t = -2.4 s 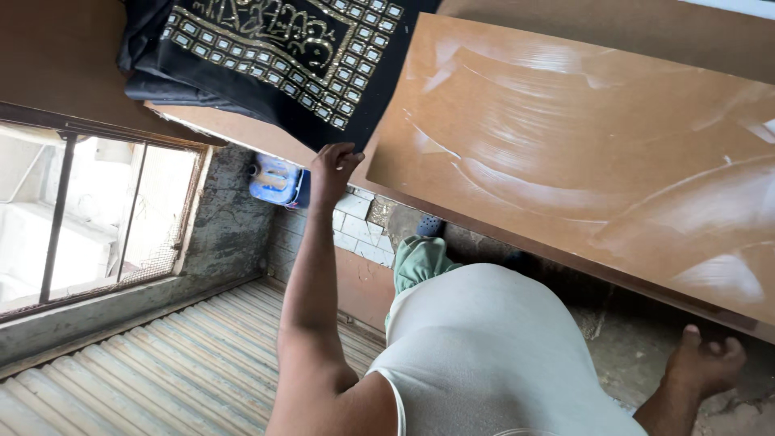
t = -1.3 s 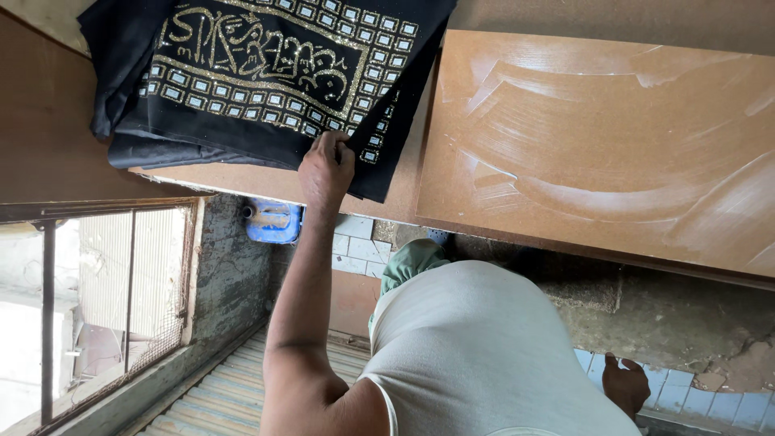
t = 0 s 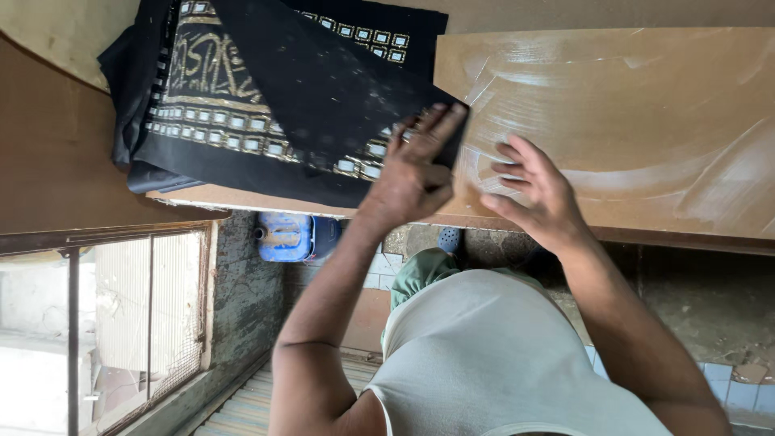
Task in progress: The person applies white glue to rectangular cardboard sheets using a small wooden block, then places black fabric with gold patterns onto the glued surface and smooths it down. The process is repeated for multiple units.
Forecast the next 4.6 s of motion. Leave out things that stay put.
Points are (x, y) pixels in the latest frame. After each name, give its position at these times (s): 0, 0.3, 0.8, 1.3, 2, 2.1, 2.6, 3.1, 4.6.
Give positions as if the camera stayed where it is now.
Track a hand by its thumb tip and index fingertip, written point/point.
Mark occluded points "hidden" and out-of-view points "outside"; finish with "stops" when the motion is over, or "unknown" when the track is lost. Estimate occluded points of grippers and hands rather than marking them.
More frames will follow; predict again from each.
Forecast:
black fabric with gold pattern: (272, 85) (328, 127) (409, 151) (595, 231) (641, 265) (737, 283) outside (729, 180) (727, 116)
left hand: (444, 185)/(436, 189) (510, 276)/(492, 260) (537, 141)/(546, 139) (521, 151)/(527, 121) (523, 143)/(549, 96) (521, 141)/(533, 116) (450, 155)/(450, 152) (436, 48)/(431, 53) outside
right hand: (499, 200)/(522, 143) (506, 152)/(495, 124) (597, 201)/(605, 189) outside unknown

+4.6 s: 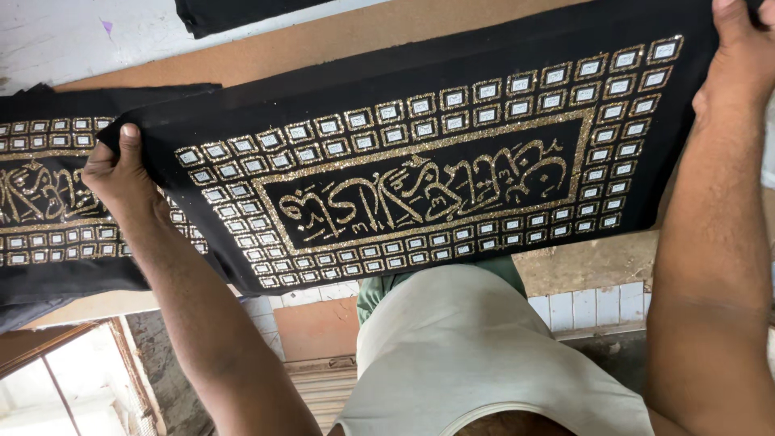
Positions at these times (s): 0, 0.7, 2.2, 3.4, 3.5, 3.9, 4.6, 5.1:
black fabric with gold pattern: (424, 194) (428, 187) (428, 186) (436, 174) (432, 176) (431, 178) (432, 182) (432, 185)
left hand: (132, 123)/(134, 126) (116, 118)/(126, 121) (149, 121)/(158, 124) (191, 162)/(204, 162) (184, 159)/(204, 162) (247, 172)/(206, 165) (277, 182)/(219, 157) (290, 155)/(237, 127)
right hand: (724, 2)/(746, 0) (734, 2)/(735, 3) (722, 3)/(719, 8) unknown

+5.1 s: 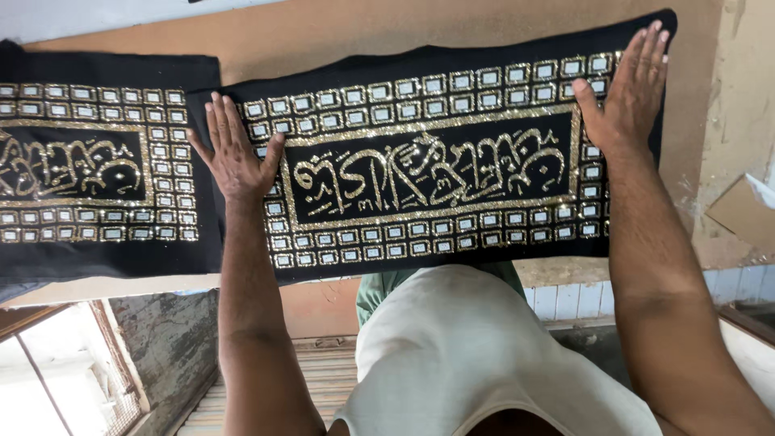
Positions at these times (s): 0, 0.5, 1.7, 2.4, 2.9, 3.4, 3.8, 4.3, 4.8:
left hand: (281, 133)/(223, 98) (288, 239)/(238, 215) (567, 275)/(578, 235) (561, 269)/(577, 241) (554, 282)/(554, 231) (531, 264)/(547, 235) (479, 276)/(443, 215) (273, 261)/(227, 252) (239, 270)/(244, 269)
right hand: (577, 84)/(647, 32) (576, 195)/(635, 156) (570, 267)/(591, 224) (574, 263)/(587, 238) (577, 270)/(588, 243) (585, 253)/(588, 238) (556, 267)/(589, 216) (584, 250)/(618, 212) (640, 243)/(642, 232)

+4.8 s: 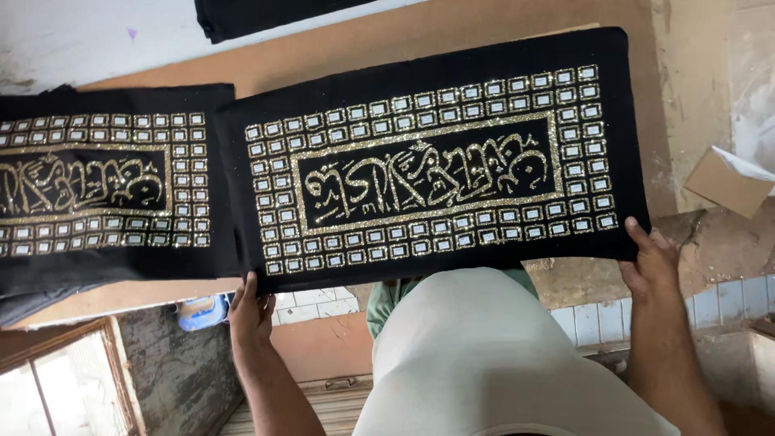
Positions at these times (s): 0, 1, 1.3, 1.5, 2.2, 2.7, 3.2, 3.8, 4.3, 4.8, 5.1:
black fabric with gold pattern: (426, 173) (415, 86) outside outside outside outside outside outside stops
rectangular brown cardboard sheet: hidden (429, 236) (429, 236) (429, 236) (429, 236) (429, 236) (429, 236) (429, 236) (419, 223) (447, 225) (447, 225)
small wooden glue spreader block: (730, 182) (730, 182) (730, 182) (730, 182) (730, 182) (730, 182) (730, 182) (730, 182) (730, 182) outside outside
left hand: (250, 275)/(254, 277) (113, 212)/(127, 197) (47, 77)/(64, 64) (91, 61)/(101, 54) (184, 111)/(183, 128) (195, 109)/(195, 113) (197, 102)/(198, 108) (249, 168)/(216, 164) (243, 285)/(233, 293) (303, 236)/(270, 239) (355, 239)/(322, 238)
right hand: (631, 222)/(632, 214) (735, 54)/(710, 28) outside outside outside (565, 16)/(578, 20) (560, 28)/(577, 25) (602, 66)/(622, 52) (587, 264)/(596, 261) (684, 241)/(676, 248) (742, 274)/(743, 275)

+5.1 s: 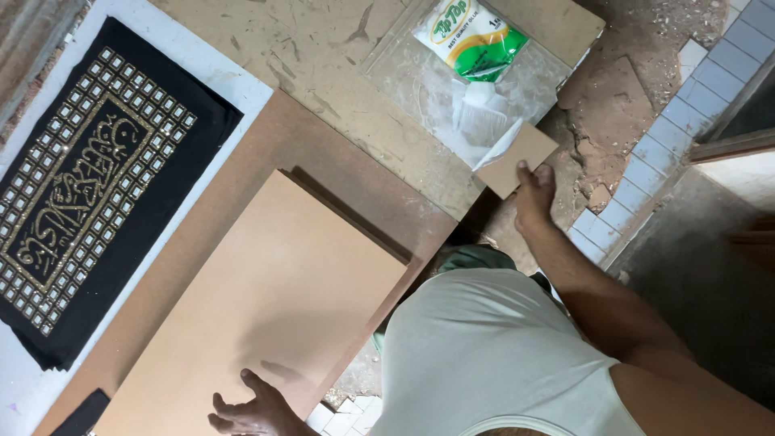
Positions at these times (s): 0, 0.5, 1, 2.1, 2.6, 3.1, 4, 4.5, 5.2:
rectangular brown cardboard sheet: (254, 321) (254, 321) (254, 321) (267, 332) (263, 344) (247, 365) (259, 376) (267, 332) outside
small wooden glue spreader block: (516, 159) (497, 101) (487, 128) outside outside outside outside outside outside
left hand: (243, 372)/(213, 396) (277, 362)/(255, 376) (262, 396)/(244, 411) outside outside outside outside (184, 427)/(192, 428) outside
right hand: (523, 161)/(528, 159) (518, 117)/(505, 106) (508, 145)/(500, 133) (387, 372)/(367, 369) (312, 414)/(309, 406) outside outside outside (461, 409)/(454, 389)

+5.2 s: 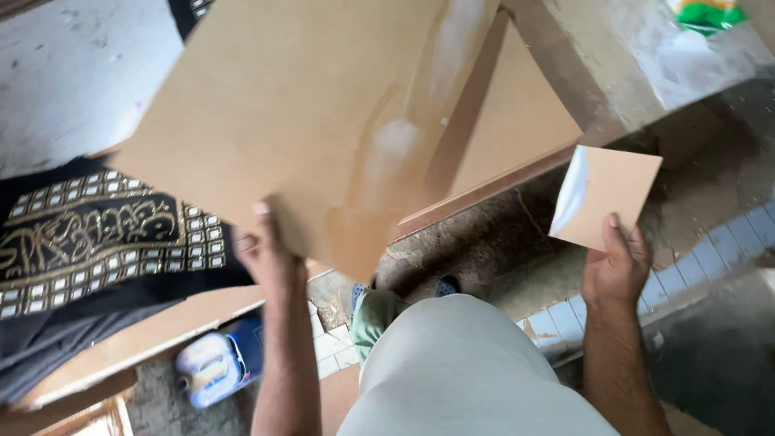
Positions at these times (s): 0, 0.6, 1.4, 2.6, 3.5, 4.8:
rectangular brown cardboard sheet: (327, 79) (393, 107) (391, 129) (440, 181) (394, 148) (397, 152)
small wooden glue spreader block: (605, 197) (537, 198) (502, 187) (617, 271) (559, 114) (401, 192)
left hand: (260, 213)/(262, 207) (426, 254)/(426, 252) (357, 203)/(350, 175) (396, 263)/(373, 201) (311, 275)/(270, 260) (280, 262)/(266, 259)
right hand: (614, 220)/(610, 205) (548, 215)/(543, 204) (497, 207)/(501, 199) (624, 285)/(623, 272) (577, 121)/(569, 116) (421, 211)/(418, 203)

